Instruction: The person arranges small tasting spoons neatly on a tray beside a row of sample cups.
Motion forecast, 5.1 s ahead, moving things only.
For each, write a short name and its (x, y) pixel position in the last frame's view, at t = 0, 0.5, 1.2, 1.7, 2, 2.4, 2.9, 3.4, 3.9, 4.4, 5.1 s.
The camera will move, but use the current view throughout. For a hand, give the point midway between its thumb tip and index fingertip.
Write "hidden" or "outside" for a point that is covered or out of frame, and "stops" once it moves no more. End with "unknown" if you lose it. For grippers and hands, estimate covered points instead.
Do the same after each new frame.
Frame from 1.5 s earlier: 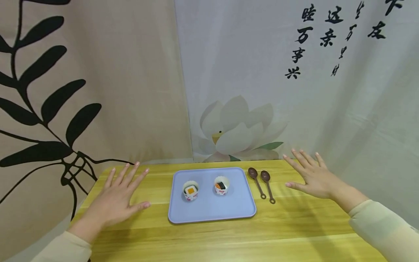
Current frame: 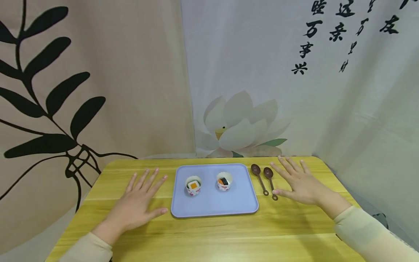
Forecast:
left hand: (163, 192) (169, 195) (172, 197) (176, 201) (177, 202) unknown

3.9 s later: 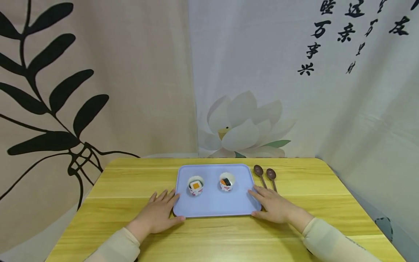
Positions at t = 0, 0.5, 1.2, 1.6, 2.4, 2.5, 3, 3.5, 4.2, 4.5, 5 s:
right hand: (246, 201) (248, 201) (248, 201) (248, 200) (250, 193) (251, 192) (261, 182) (267, 181) (271, 184) stops

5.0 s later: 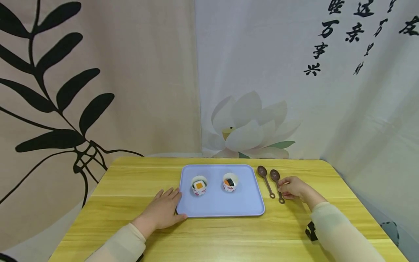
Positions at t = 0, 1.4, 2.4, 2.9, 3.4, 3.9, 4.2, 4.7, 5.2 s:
brown tasting spoon: (278, 186) (280, 184) (279, 177) (276, 176) (266, 178) (253, 178) (244, 181) (234, 185) (227, 184)
right hand: (274, 188) (277, 186) (275, 180) (272, 178) (262, 181) (249, 182) (240, 184) (231, 187) (224, 187)

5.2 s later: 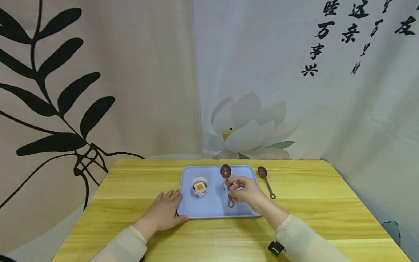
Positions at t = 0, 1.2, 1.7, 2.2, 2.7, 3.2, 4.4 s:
brown tasting spoon: (228, 185) (214, 191) stops
right hand: (224, 188) (211, 195) (210, 196) (210, 196) (209, 196) (210, 197) (213, 195)

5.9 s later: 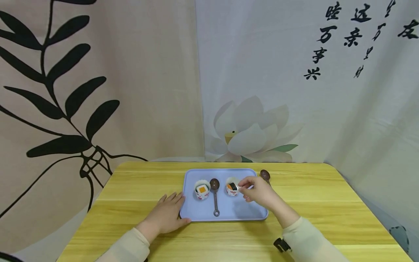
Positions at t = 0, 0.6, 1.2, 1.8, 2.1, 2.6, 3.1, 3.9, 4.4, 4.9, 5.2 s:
right hand: (235, 188) (247, 182) (256, 176) (264, 179) (266, 181) (266, 185) stops

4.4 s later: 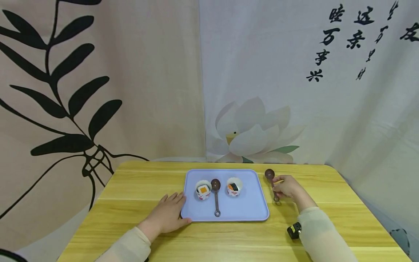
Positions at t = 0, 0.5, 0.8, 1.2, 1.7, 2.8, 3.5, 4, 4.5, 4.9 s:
brown tasting spoon: (272, 184) (272, 184) (271, 185) (268, 186) (261, 187) (251, 192) stops
right hand: (269, 186) (268, 185) (267, 186) (264, 187) (257, 188) (248, 193) stops

